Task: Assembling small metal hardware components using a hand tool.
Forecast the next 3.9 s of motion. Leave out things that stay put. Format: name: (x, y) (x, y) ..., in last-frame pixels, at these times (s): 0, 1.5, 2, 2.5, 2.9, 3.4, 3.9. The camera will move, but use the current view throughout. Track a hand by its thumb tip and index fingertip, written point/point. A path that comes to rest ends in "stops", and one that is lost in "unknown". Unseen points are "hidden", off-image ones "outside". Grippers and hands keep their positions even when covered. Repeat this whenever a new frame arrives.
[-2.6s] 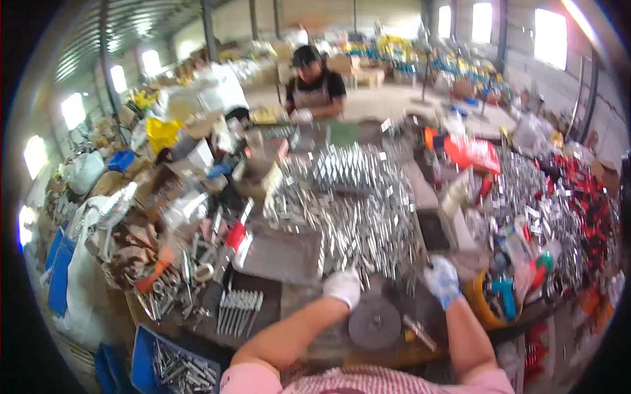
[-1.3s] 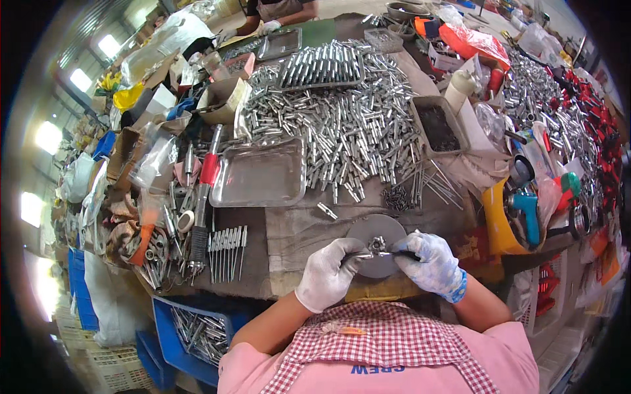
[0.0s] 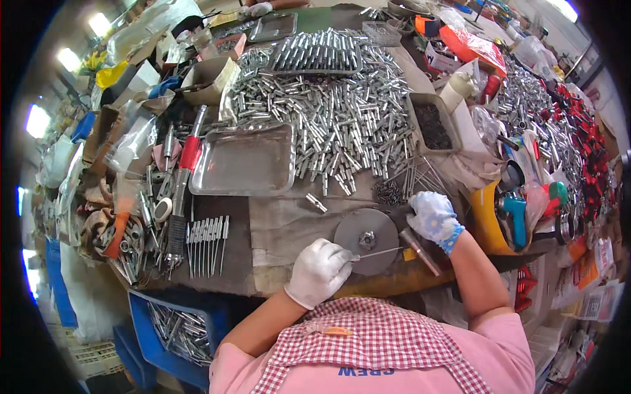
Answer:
thick steel cylinder striking tool: (421, 252) (421, 252) (411, 240) (394, 263) (384, 264) (437, 238) (437, 238)
short chrome socket piece: (350, 258) hidden (360, 259) (360, 261) (360, 263) (358, 266) (284, 246)
thin steel rod: (380, 253) (356, 252) (384, 253) (371, 258) (373, 258) (374, 258) hidden
left hand: (349, 266)/(350, 257) (347, 266)/(349, 258) (356, 263)/(357, 258) (354, 264)/(356, 257) (354, 262)/(355, 256) (355, 262)/(355, 259) (297, 253)/(293, 248)
right hand: (411, 215)/(416, 210) (361, 273)/(361, 265) (415, 262)/(424, 225) (390, 282)/(396, 246) (386, 280)/(390, 249) (394, 260)/(401, 232) (343, 278)/(329, 273)

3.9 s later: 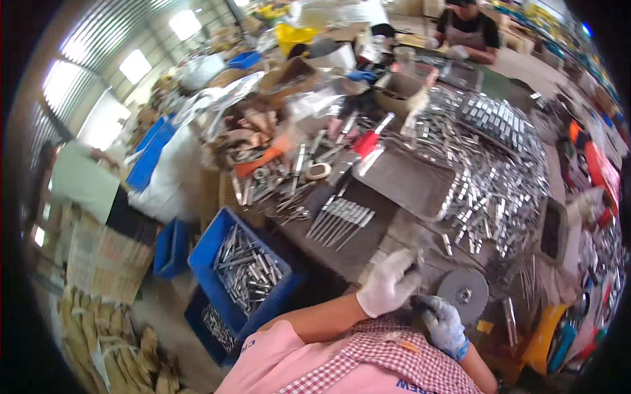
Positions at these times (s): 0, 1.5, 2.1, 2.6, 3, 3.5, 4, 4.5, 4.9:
short chrome socket piece: (419, 260) (367, 220) stops
short chrome socket piece: (447, 244) (447, 244) (447, 244) (452, 261) (456, 276) (465, 294) (460, 306) (459, 308) (458, 296)
thin steel rod: hidden hidden hidden (504, 291) (494, 306) (482, 325) (465, 315) (464, 315) (471, 301)
left hand: (418, 272)/(418, 266) (463, 253)/(465, 246) (447, 219)/(445, 213) (442, 242)/(441, 227) (449, 282)/(455, 273) (449, 297)/(465, 290) (447, 308)/(457, 300) (448, 313)/(458, 306) (447, 300)/(451, 295)
right hand: (426, 314)/(419, 304) (522, 284)/(529, 264) (517, 295)/(521, 284) (511, 306)/(512, 296) (493, 330)/(496, 327) (483, 331)/(487, 327) (466, 322)/(469, 313) (464, 326)/(470, 313) (481, 298)/(487, 282)

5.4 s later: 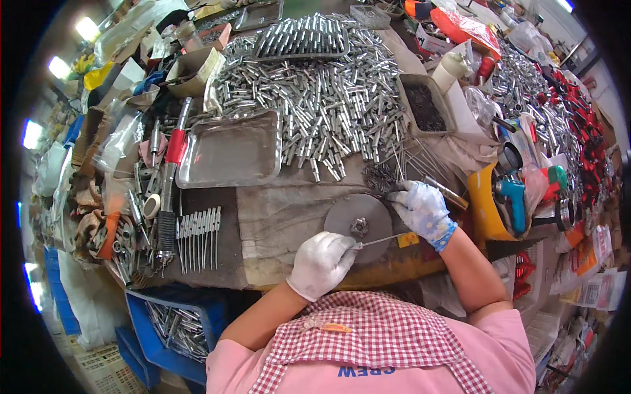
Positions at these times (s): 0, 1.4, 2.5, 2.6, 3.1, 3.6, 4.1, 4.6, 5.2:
thick steel cylinder striking tool: (446, 192) (446, 192) (378, 253) (389, 250) (436, 222) (456, 207) stops
short chrome socket piece: (355, 246) hidden hidden (359, 243) (357, 244) (311, 230) (262, 223) (224, 217) (224, 217)
short chrome socket piece: (315, 170) (315, 170) (315, 170) (315, 170) (315, 170) (315, 170) (315, 170) (315, 170) (355, 225)
thin steel rod: (385, 238) (361, 240) hidden hidden (384, 237) (340, 246) (278, 249) (221, 248) (221, 248)
left hand: (351, 252)/(352, 245) (355, 251)/(356, 242) (353, 250)/(354, 242) (353, 251)/(354, 243) (354, 247)/(355, 242) (320, 234)/(318, 231) (215, 225)/(212, 224) (301, 180)/(287, 169) (344, 233)/(352, 223)
right hand: (396, 202)/(395, 200) (368, 262)/(367, 250) (390, 273)/(391, 237) (392, 271)/(395, 235) (438, 240)/(443, 211) (362, 252)/(365, 239) (431, 193)/(437, 189) (427, 218)/(427, 213) (391, 250)/(389, 239)

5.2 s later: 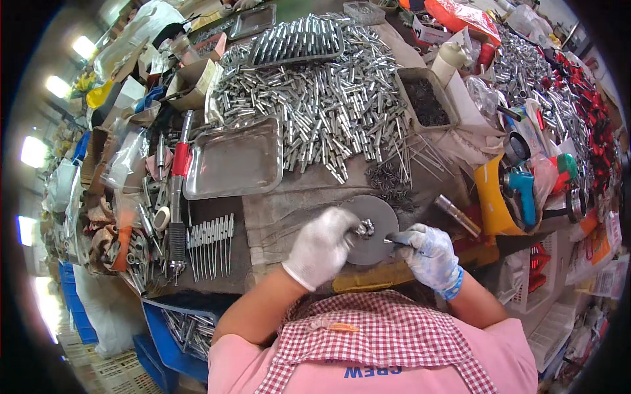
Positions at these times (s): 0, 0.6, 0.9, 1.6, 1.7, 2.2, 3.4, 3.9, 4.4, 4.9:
short chrome socket piece: (359, 229) (373, 253) (377, 256) (367, 252) (365, 252) hidden hidden hidden (346, 255) (279, 227)
thin steel rod: (391, 241) (391, 251) (389, 256) (391, 248) (389, 246) (373, 250) hidden hidden (365, 244) (319, 248)
left hand: (350, 236)/(356, 225) (370, 263)/(370, 251) (374, 264)/(374, 254) (365, 254)/(364, 250) (362, 254)/(363, 250) (363, 256)/(364, 247) (352, 251)/(350, 246) (349, 245)/(354, 235) (357, 257)/(352, 254) (287, 240)/(278, 221)
right hand: (398, 250)/(395, 240) (399, 257)/(395, 246) (398, 264)/(391, 250) (412, 216)/(414, 207) (412, 215)/(412, 206) (384, 257)/(372, 248) (369, 247)/(369, 239) (361, 255)/(362, 249) (378, 257)/(390, 220) (346, 272)/(338, 255)

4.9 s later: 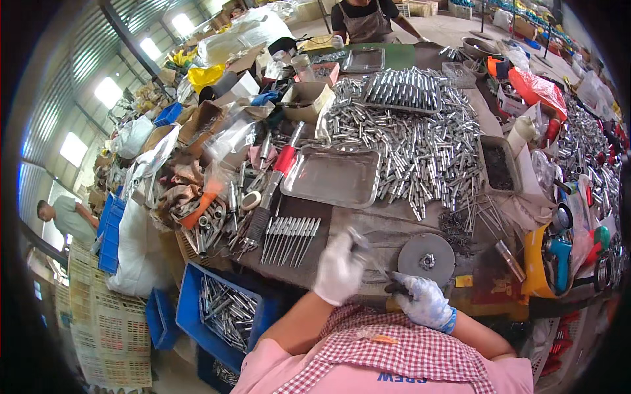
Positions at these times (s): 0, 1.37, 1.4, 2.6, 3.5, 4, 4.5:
short chrome socket piece: (359, 239) (326, 230) stops
thin steel rod: (382, 269) (323, 253) stops
left hand: (363, 250)/(361, 233) (409, 245)/(413, 238) (410, 248)/(413, 240) (407, 243)/(402, 241) (404, 247)/(401, 244) (384, 253)/(383, 247) (406, 274)/(407, 266)
right hand: (400, 293)/(397, 277) (504, 230)/(506, 214) (507, 230)/(507, 213) (434, 254)/(433, 244) (435, 263)/(431, 248) (411, 277)/(410, 269) (423, 278)/(425, 272)

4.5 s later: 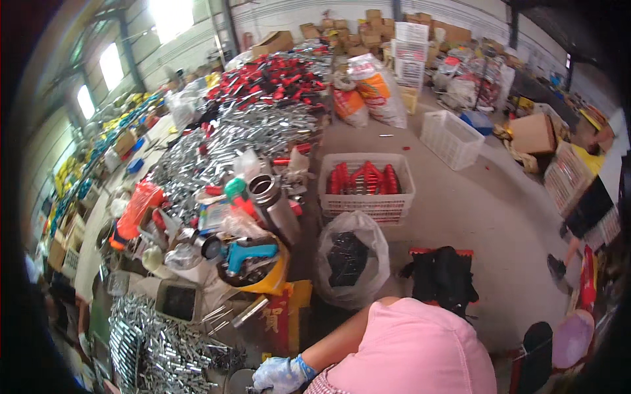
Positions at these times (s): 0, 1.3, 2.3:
right hand: (267, 392)/(262, 390) (283, 380)/(267, 385) (247, 358)/(242, 354)

